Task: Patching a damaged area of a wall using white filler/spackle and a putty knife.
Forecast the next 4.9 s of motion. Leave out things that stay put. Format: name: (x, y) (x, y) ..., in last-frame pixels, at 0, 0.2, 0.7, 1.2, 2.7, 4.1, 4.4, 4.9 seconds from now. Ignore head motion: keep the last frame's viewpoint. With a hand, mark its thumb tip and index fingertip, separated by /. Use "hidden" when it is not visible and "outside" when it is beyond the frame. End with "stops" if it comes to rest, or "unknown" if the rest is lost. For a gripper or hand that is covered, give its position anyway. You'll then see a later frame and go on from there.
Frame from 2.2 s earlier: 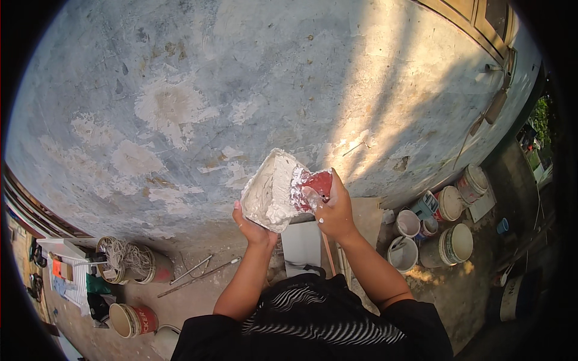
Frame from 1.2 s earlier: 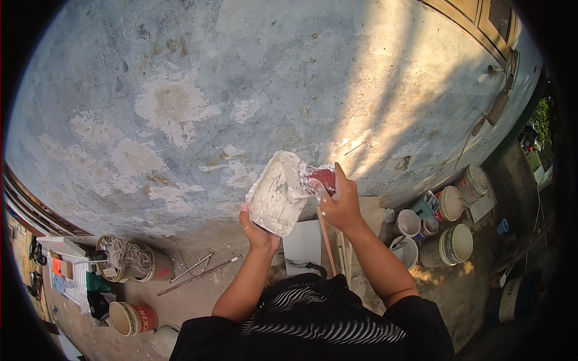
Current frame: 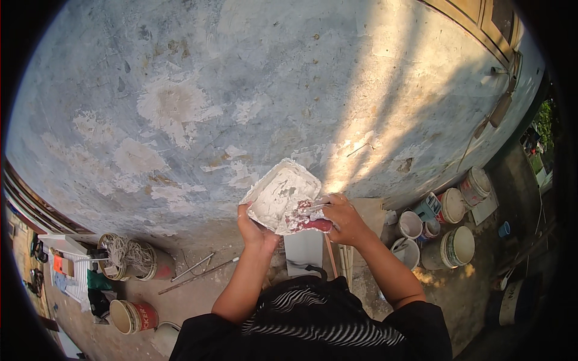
rectangular plastic tub of white filler: (281, 196) (283, 194) (274, 192) (246, 207) (236, 240) hidden (246, 240) (245, 238)
red-handled putty knife: (308, 218) (312, 219) (330, 215) (355, 201) (303, 210) stops
left hand: (250, 200)/(269, 186) (247, 198)/(267, 185) (242, 199)/(264, 184) (217, 216)/(234, 198) (209, 241)/(226, 232) unknown
right hand: (325, 221)/(320, 211) (333, 223)/(322, 213) (348, 219)/(341, 212) (358, 202)/(364, 193) (307, 214)/(310, 207) (311, 214)/(312, 211) (313, 215)/(316, 213) (307, 212)/(309, 210)

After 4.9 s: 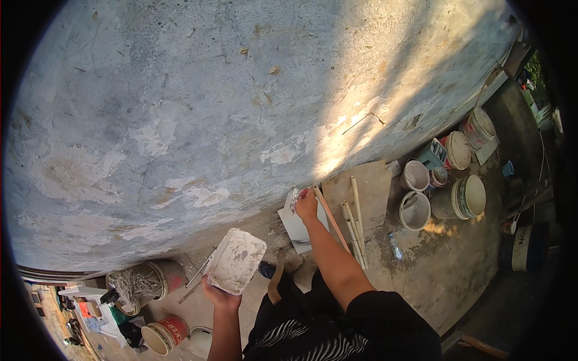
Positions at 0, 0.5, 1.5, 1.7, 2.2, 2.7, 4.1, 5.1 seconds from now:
rectangular plastic tub of white filler: (236, 261) (227, 266) (235, 262) (238, 263) (237, 263) (231, 267) (274, 251) (278, 256)
red-handled putty knife: (296, 199) (292, 205) (296, 198) (296, 205) (289, 205) (300, 210) (369, 225) (313, 265)
left hand: (205, 271)/(221, 253) (200, 275)/(215, 256) (204, 272)/(220, 254) (206, 274)/(223, 256) (204, 273)/(221, 255) (200, 277)/(217, 259) (241, 276)/(253, 243) (235, 275)/(254, 246)
right hand: (302, 198)/(303, 194) (301, 203)/(301, 199) (304, 199)/(307, 195) (302, 206)/(304, 202) (297, 203)/(298, 200) (305, 207)/(306, 202) (377, 230)/(376, 220) (317, 274)/(312, 264)

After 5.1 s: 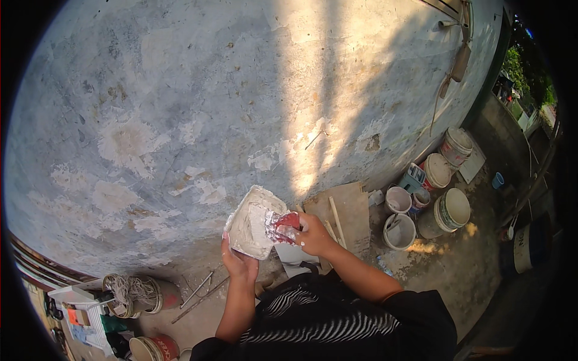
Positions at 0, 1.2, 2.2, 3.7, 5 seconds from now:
rectangular plastic tub of white filler: (255, 223) (256, 223) (240, 239) (223, 256) (221, 256)
red-handled putty knife: (278, 226) (289, 203) (300, 209) (290, 209) (298, 214)
left hand: (223, 232)/(239, 217) (236, 236)/(237, 219) (216, 246)/(228, 232) (199, 262)/(212, 251) (198, 263)/(209, 252)
right hand: (281, 232)/(278, 226) (294, 207)/(292, 204) (307, 209)/(304, 208) (290, 209)/(292, 206) (299, 213)/(298, 210)

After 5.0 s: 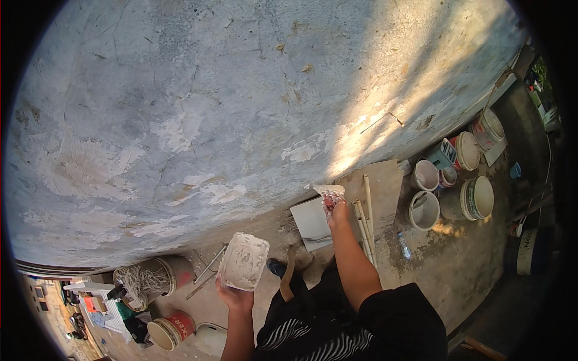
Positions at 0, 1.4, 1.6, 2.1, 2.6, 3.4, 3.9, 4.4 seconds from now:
red-handled putty knife: (331, 196) (326, 199) (321, 190) (317, 195) (325, 186) (326, 196) stops
right hand: (332, 196)/(331, 191) (327, 199)/(326, 195) (325, 193)/(324, 188) (319, 197)/(318, 194) (328, 186)/(326, 182) (327, 195)/(326, 191) stops

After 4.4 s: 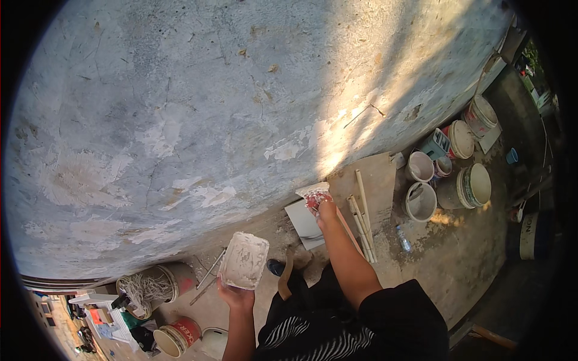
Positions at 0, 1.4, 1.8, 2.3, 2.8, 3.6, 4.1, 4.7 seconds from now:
rectangular plastic tub of white filler: (243, 261) (243, 264) (241, 265) (241, 265) (253, 258) (318, 250) (302, 245) hidden
red-handled putty knife: (315, 197) (314, 195) (311, 195) (312, 197) (330, 206) (344, 231) (329, 230) (308, 233)
left hand: (218, 273)/(230, 257) (217, 276)/(229, 259) (215, 278)/(227, 260) (215, 277)/(226, 260) (226, 269)/(239, 251) (287, 256)/(301, 237) (271, 252)/(285, 236) unknown
right hand: (317, 195)/(316, 190) (314, 197)/(313, 193) (314, 197)/(313, 192) (314, 200)/(314, 195) (333, 209)/(331, 204) (351, 240)/(350, 225) (333, 235)/(331, 231) (313, 236)/(310, 231)

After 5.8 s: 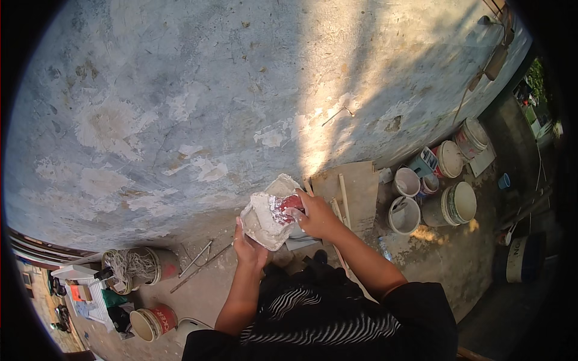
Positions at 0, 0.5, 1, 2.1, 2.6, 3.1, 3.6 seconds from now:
rectangular plastic tub of white filler: (270, 215) (264, 213) (268, 217) (281, 208) (284, 202) (282, 197) (280, 197)
red-handled putty knife: (280, 208) (295, 200) (292, 198) (307, 167) (307, 161) (308, 156) (302, 169)
left hand: (233, 218)/(255, 205) (235, 219)/(253, 205) (235, 221)/(256, 206) (239, 212)/(263, 195) (259, 215)/(263, 192) (250, 210)/(262, 188) (247, 209)/(262, 190)
right hand: (296, 208)/(299, 190) (298, 209)/(300, 193) (303, 201)/(310, 183) (312, 179)/(319, 164) (315, 170)/(325, 156) (316, 169)/(330, 152) (310, 180)/(325, 159)

